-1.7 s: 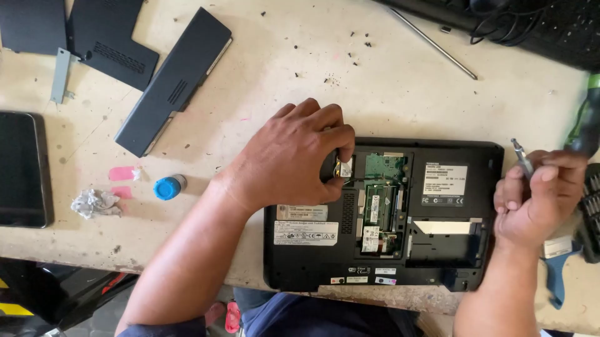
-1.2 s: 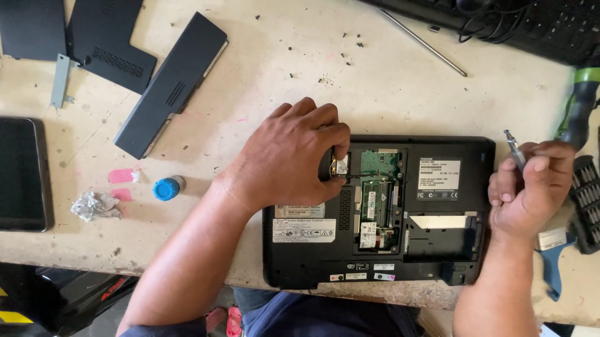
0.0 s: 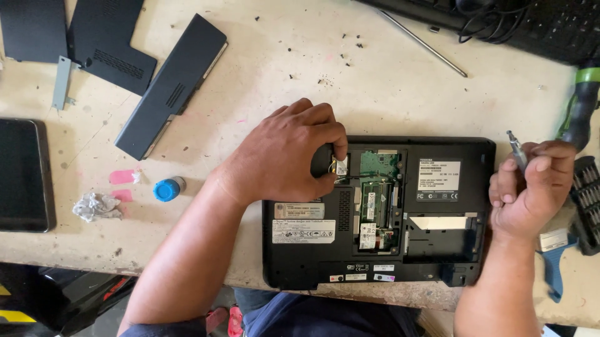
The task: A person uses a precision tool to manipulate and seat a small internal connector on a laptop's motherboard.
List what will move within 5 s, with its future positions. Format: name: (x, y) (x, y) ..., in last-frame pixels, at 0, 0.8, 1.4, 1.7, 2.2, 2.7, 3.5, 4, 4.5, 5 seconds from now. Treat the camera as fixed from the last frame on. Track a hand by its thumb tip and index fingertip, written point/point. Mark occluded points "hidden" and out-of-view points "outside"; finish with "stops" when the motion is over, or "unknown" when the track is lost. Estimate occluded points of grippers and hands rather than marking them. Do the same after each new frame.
silver precision screwdriver: (521, 159) (522, 161) (522, 160) (522, 161) (523, 160) (429, 183) (384, 184) (374, 184) (387, 179) (424, 165)
left hand: (329, 180)/(340, 156) (333, 178)/(340, 156) (333, 159)/(342, 161) (336, 157)/(342, 158) (336, 158)/(336, 142) (333, 161)/(334, 142) (335, 162)/(339, 142) (335, 163)/(337, 143) (336, 162)/(340, 143) (345, 157)/(357, 151)
right hand: (541, 159)/(535, 160) (544, 160)/(536, 158) (543, 159)/(535, 158) (543, 161)/(536, 158) (543, 161)/(538, 155) (436, 188)/(441, 173) (399, 198)/(380, 188) (393, 195)/(365, 186) (412, 197)/(390, 180) (426, 176)/(438, 165)

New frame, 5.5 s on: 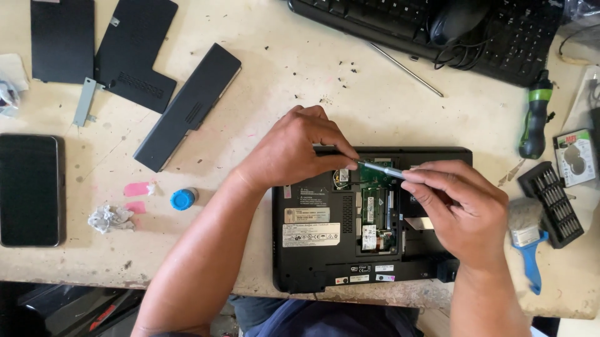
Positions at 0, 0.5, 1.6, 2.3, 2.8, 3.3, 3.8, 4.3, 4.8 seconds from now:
silver precision screwdriver: (403, 175) (395, 178) (426, 187) (419, 186) (421, 186) (421, 185) (403, 192) (375, 187) (364, 188)
left hand: (357, 168)/(358, 158) (357, 168)/(355, 157) (329, 171)/(338, 170) (341, 167)/(339, 168) (340, 164)/(340, 168) (330, 170)/(343, 163) (334, 171)/(343, 170) stops
right hand: (403, 185)/(409, 172) (395, 183)/(395, 173) (428, 192)/(433, 182) (422, 191)/(428, 181) (423, 191)/(429, 180) (423, 191)/(428, 180) (412, 205)/(415, 192) (390, 193)/(374, 189) (384, 196)/(365, 190)

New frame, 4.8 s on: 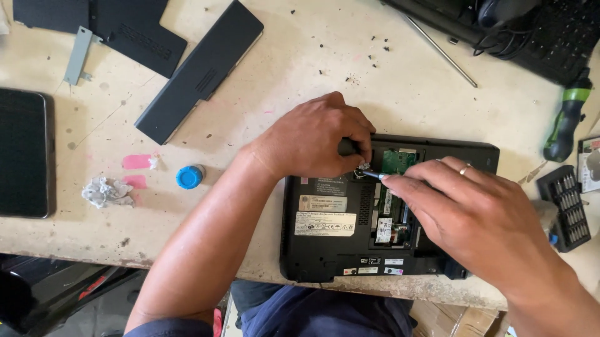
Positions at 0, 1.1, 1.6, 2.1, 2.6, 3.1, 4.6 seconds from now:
silver precision screwdriver: (392, 180) (422, 171) (420, 173) (417, 175) (422, 178) (402, 181) (412, 173)
right hand: (413, 190)/(393, 182) (418, 181)/(420, 166) (422, 185)/(422, 169) (426, 183)/(415, 177) (431, 194)/(425, 179) (417, 190)/(397, 186) (426, 187)/(410, 174)

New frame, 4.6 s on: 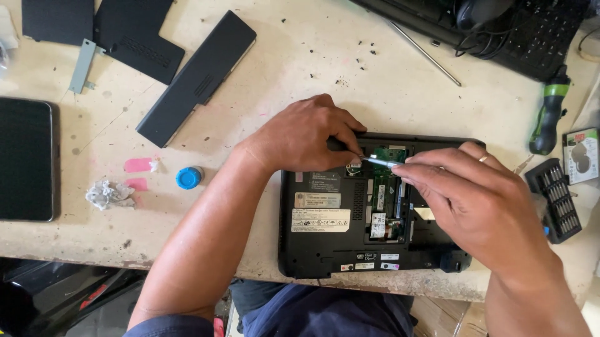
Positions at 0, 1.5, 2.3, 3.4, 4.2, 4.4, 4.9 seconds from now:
silver precision screwdriver: (398, 167) (398, 168) (396, 169) (399, 177) (382, 173) (371, 172) hidden
left hand: (353, 160)/(361, 158) (356, 163)/(361, 157) (356, 165)/(360, 157) (356, 146)/(356, 164) (355, 147)/(353, 166) (353, 145)/(357, 165) (346, 142)/(344, 159)
right hand: (413, 180)/(397, 167) (403, 178)/(396, 164) (402, 179)/(394, 166) (417, 193)/(398, 182) (402, 189)/(378, 176) (402, 189)/(371, 173) (409, 182)/(379, 179)

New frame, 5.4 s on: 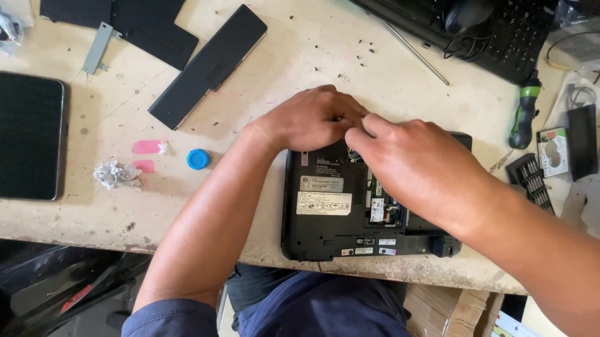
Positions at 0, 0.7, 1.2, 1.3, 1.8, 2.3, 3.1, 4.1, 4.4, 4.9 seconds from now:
silver precision screwdriver: hidden hidden hidden hidden hidden hidden hidden (411, 145) (408, 138) (493, 121)
left hand: (351, 124)/(363, 142) (345, 115)/(358, 116) (344, 115)/(358, 117) (345, 115)/(356, 118) (346, 117)/(358, 119) (345, 114)/(360, 118) (345, 113)/(363, 117) (368, 137)/(373, 128) (361, 124)/(362, 120) (296, 61)/(294, 59)
right hand: (401, 152)/(370, 150) (357, 154)/(397, 165) (377, 149)/(391, 167) (372, 151)/(375, 159) (381, 144)/(369, 143) (378, 146)/(365, 142) (379, 157)/(363, 145) (394, 156)/(397, 139) (394, 141)/(399, 132) (487, 127)/(500, 123)

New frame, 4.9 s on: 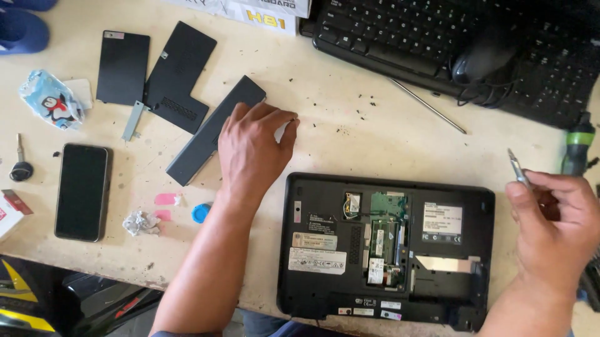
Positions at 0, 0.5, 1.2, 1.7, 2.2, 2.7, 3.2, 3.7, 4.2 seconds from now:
silver precision screwdriver: (521, 176) (520, 172) (527, 165) (516, 162) (514, 162) (513, 160) (518, 155) (452, 208) (418, 201)
tiny screw: hidden hidden hidden hidden (345, 125) (343, 136) (344, 141) (371, 173) (377, 183)
left hand: (293, 121)/(292, 118) (281, 120)/(287, 109) (283, 108)/(280, 82) (304, 109)/(297, 75) (316, 114)/(324, 110) (340, 136)/(339, 137) (342, 140)/(335, 140) (367, 179)/(366, 165) (369, 193)/(368, 165)
right hand: (513, 182)/(531, 178) (514, 178)/(530, 174) (522, 168)/(532, 167) (510, 167)/(521, 165) (509, 166)/(518, 164) (508, 165)/(517, 164) (514, 159)/(521, 160) (448, 220)/(458, 203) (419, 209)/(420, 198)

